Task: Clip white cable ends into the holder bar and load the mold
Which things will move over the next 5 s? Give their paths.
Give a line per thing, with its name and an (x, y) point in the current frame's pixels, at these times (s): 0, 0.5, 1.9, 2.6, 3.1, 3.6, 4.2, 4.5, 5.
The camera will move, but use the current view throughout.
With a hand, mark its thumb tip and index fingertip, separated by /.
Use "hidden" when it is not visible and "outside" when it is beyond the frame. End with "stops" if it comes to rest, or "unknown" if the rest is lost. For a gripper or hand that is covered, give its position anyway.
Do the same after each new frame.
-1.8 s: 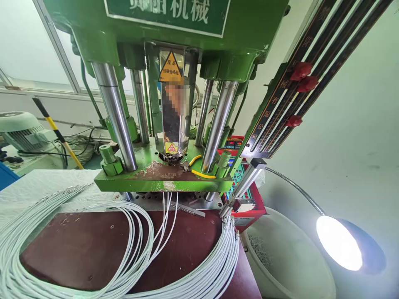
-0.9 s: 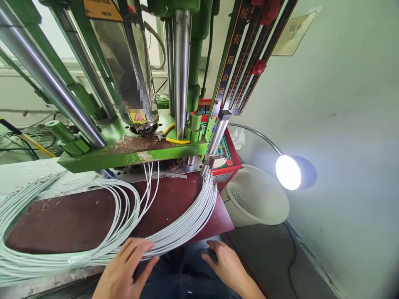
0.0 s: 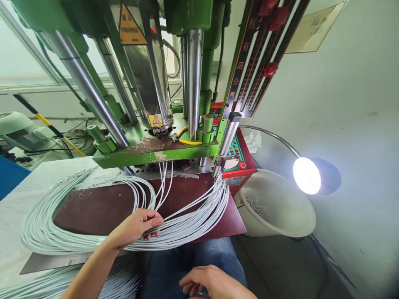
bunch of white cables with bare metal ends: (171, 219) (170, 217) (214, 249) (217, 258) (207, 257) (206, 258) (211, 259) stops
left hand: (168, 219)/(161, 233) (166, 225)/(164, 221) (220, 274)/(212, 270) (224, 249)/(229, 263) (209, 226)/(213, 234) (208, 220)/(212, 221) (216, 228)/(218, 233) (214, 219)/(216, 219) (215, 220)/(218, 223)
right hand: outside/(178, 296) (188, 216)/(183, 225) (216, 213)/(206, 218) (205, 210)/(196, 199) (185, 219)/(180, 215) (200, 212)/(200, 218) (206, 204)/(205, 205) (212, 201)/(213, 205) (207, 210)/(211, 213)

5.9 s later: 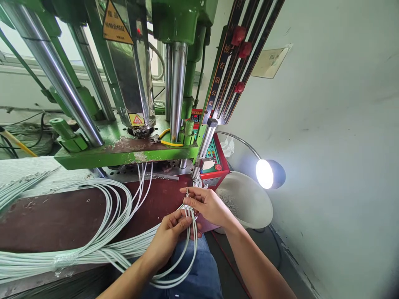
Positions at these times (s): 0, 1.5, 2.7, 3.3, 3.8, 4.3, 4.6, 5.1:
metal holder bar: (166, 177) (166, 177) (193, 195) (189, 207) stops
bunch of white cables with bare metal ends: (190, 253) (184, 253) (181, 255) (189, 268) (186, 272) (188, 272) (190, 269) (186, 270)
left hand: (197, 219)/(195, 221) (183, 215)/(188, 223) (183, 219)/(188, 229) (209, 234)/(199, 245) (207, 233)/(196, 245) (207, 233)/(199, 241) (203, 230)/(196, 240) (207, 229)/(196, 240)
right hand: (182, 202)/(178, 193) (179, 212)/(170, 202) (192, 200)/(187, 199) (194, 212)/(185, 202) (192, 217)/(182, 205) (191, 217)/(182, 204) (195, 215)/(185, 204) (195, 214)/(183, 204)

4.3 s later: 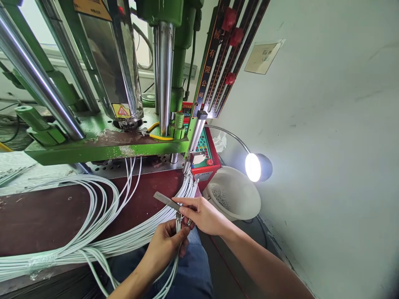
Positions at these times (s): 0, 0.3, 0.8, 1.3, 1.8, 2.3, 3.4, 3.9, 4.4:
metal holder bar: (173, 205) (177, 203) (176, 204) (181, 204) (178, 205) (186, 201) (181, 198) (172, 192) (164, 186)
bunch of white cables with bare metal ends: (175, 266) (177, 263) (174, 263) (178, 262) (177, 263) (181, 259) (179, 257) (171, 247) (168, 221)
bunch of white cables with molded ends: (128, 190) (128, 190) (128, 190) (128, 190) (128, 190) (128, 190) (128, 190) (128, 190) (127, 182)
left hand: (195, 226)/(187, 235) (190, 224)/(184, 234) (194, 223)/(184, 234) (187, 221)/(179, 233) (186, 220)/(179, 233) (179, 217)/(176, 228) (175, 210)/(172, 221) (167, 205)/(166, 212) (125, 160)/(125, 163)
right hand: (180, 212)/(171, 199) (183, 209)/(174, 199) (183, 208)/(172, 199) (188, 206)/(176, 199) (186, 209)/(175, 201) (192, 203)/(180, 196) (187, 203)/(177, 194) (177, 196)/(168, 193) (173, 192)/(172, 192)

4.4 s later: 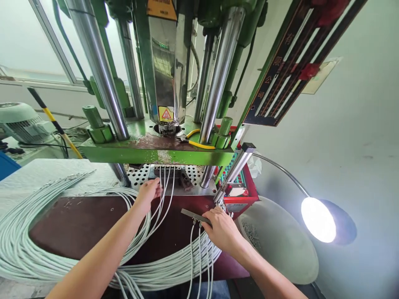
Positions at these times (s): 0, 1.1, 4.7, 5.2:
bunch of white cables with molded ends: (161, 203) (156, 204) (217, 291) (211, 286)
left hand: (162, 180)/(161, 183) (168, 191)/(174, 191) unknown

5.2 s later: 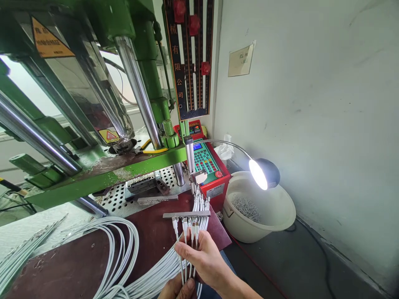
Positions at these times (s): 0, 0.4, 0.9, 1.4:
bunch of white cables with bare metal ends: hidden (183, 270) (189, 270) (190, 260)
bunch of white cables with molded ends: (187, 267) (82, 254) (112, 237) (121, 246)
right hand: (173, 246)/(184, 254) (193, 224)/(184, 224) (186, 212)/(184, 212) (185, 212)/(178, 210)

